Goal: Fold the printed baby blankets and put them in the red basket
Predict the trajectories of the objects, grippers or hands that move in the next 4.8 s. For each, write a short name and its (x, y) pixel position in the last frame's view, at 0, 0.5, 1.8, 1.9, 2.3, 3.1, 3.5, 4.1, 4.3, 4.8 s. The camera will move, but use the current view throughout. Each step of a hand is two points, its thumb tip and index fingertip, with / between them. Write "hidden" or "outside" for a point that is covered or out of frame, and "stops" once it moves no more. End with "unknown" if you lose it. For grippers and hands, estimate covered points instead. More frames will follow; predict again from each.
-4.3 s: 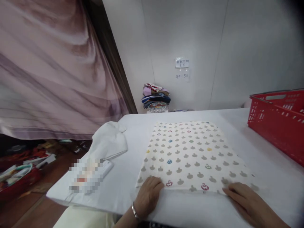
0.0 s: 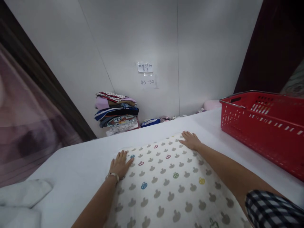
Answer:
cream mushroom-print baby blanket: (169, 182) (169, 182) (174, 214) (179, 215) (179, 217) (167, 184) (166, 184) stops
left hand: (130, 159)/(125, 152) (125, 171)/(124, 162) outside outside outside (122, 167)/(122, 166) (123, 173)/(123, 169) (121, 171)/(120, 170) (121, 171)/(119, 169) (122, 169)/(121, 168)
right hand: (180, 140)/(182, 133) (186, 146)/(188, 139) outside/(227, 204) outside/(228, 218) outside (135, 156)/(133, 147) (134, 159)/(133, 156) (131, 159)/(128, 160) (134, 159)/(130, 162) (125, 156)/(124, 152)

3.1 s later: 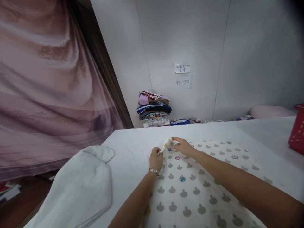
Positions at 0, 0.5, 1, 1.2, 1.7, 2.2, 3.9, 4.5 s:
left hand: (161, 153)/(161, 153) (161, 159)/(162, 156) (160, 156)/(160, 155) (160, 156)/(159, 155) (161, 155)/(159, 154) (160, 145)/(159, 147) unknown
right hand: (173, 148)/(170, 139) (171, 150)/(170, 147) (170, 149)/(167, 149) (173, 150)/(169, 151) (165, 145)/(164, 141) (162, 141)/(157, 133) (217, 141)/(220, 138) (219, 145)/(222, 139)

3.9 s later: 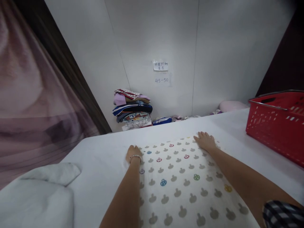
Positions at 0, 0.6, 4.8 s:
right hand: (195, 137)/(198, 133) (197, 140)/(199, 134) (225, 140)/(223, 139)

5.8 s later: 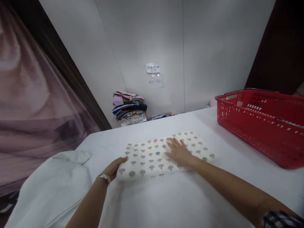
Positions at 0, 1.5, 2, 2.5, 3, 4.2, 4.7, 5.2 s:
cream mushroom-print baby blanket: (164, 156) (186, 149) (180, 150) (180, 151) (181, 146) (188, 148) stops
left hand: (130, 158)/(129, 159) (184, 139)/(181, 136) (175, 156)/(171, 148) stops
right hand: (166, 154)/(167, 144) (190, 134)/(176, 141) (184, 142)/(181, 143) (187, 146)/(188, 137) (191, 137)/(191, 139) (203, 143)/(202, 137) (188, 150)/(189, 140) (202, 143)/(205, 138)

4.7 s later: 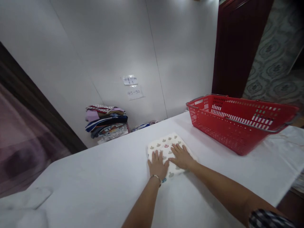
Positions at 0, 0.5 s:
left hand: (167, 158)/(161, 150) (155, 155)/(151, 155)
right hand: (168, 158)/(170, 147) (181, 148)/(184, 141)

